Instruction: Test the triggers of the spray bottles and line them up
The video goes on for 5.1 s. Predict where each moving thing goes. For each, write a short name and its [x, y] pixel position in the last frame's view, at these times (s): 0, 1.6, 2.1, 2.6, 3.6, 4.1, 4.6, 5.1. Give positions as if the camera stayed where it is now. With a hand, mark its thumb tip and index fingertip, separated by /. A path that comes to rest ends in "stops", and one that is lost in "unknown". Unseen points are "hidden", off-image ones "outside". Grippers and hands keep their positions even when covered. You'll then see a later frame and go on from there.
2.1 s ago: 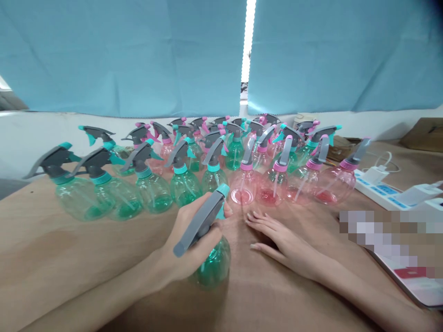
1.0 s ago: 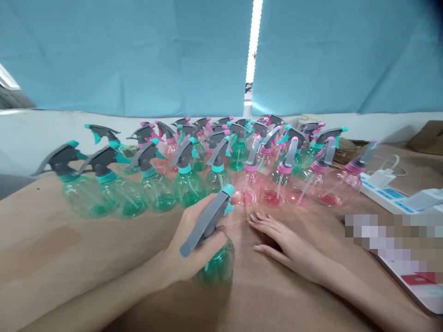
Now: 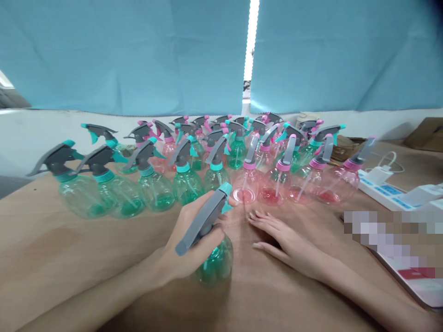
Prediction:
green spray bottle with grey trigger head: [211, 242] hidden hidden [211, 244] [193, 271] outside outside [26, 212]
green spray bottle with grey trigger head: [75, 185] [75, 185] [75, 185] [75, 185] [75, 185] [75, 185] [79, 201] [94, 197]

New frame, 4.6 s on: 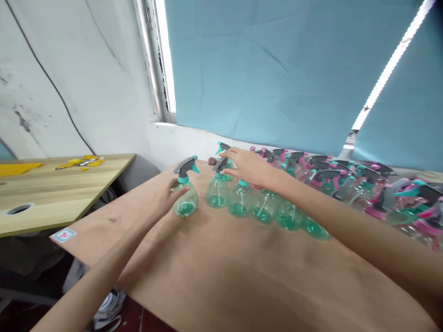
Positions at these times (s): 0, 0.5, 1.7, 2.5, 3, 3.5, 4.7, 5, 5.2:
green spray bottle with grey trigger head: [185, 193] [194, 183] [195, 183] [195, 175] stops
green spray bottle with grey trigger head: [219, 185] [218, 185] [214, 198] [293, 277] [322, 270] [316, 248] stops
left hand: [191, 186]/[189, 183] [197, 176]/[195, 173] [195, 177]/[188, 171] unknown
right hand: [224, 171]/[220, 157] [218, 172]/[213, 161] [214, 186]/[214, 181] [317, 273]/[312, 261] outside [376, 286]/[356, 259] [380, 292]/[358, 259] stops

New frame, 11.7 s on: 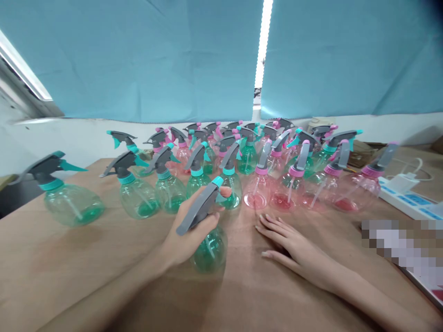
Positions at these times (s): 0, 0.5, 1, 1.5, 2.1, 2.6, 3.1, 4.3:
left hand: [220, 215]/[229, 193] [221, 209]/[229, 194] [218, 215]/[229, 197] [213, 213]/[226, 199] [212, 215]/[220, 213] [213, 215]/[228, 187] [219, 214]/[228, 188] [218, 213]/[226, 200]

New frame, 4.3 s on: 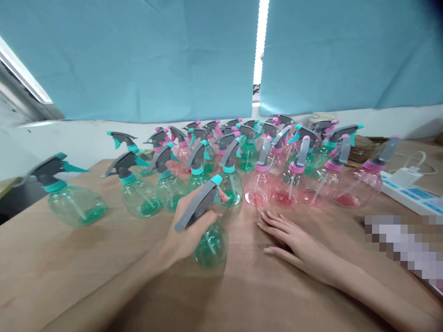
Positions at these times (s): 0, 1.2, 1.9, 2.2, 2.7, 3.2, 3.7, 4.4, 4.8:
green spray bottle with grey trigger head: [207, 230] [208, 229] [207, 233] [206, 232] [102, 253] [90, 219] [98, 210] [103, 202] [97, 202]
green spray bottle with grey trigger head: [138, 189] [138, 189] [138, 189] [138, 189] [138, 189] [138, 189] [138, 194] [133, 202] [128, 227]
left hand: [218, 210]/[226, 197] [217, 215]/[232, 191] [226, 222]/[222, 193] [217, 230]/[213, 212] [104, 245]/[105, 235] [90, 211]/[94, 207] [97, 201]/[96, 189] [99, 194]/[99, 187] [83, 210]/[77, 195]

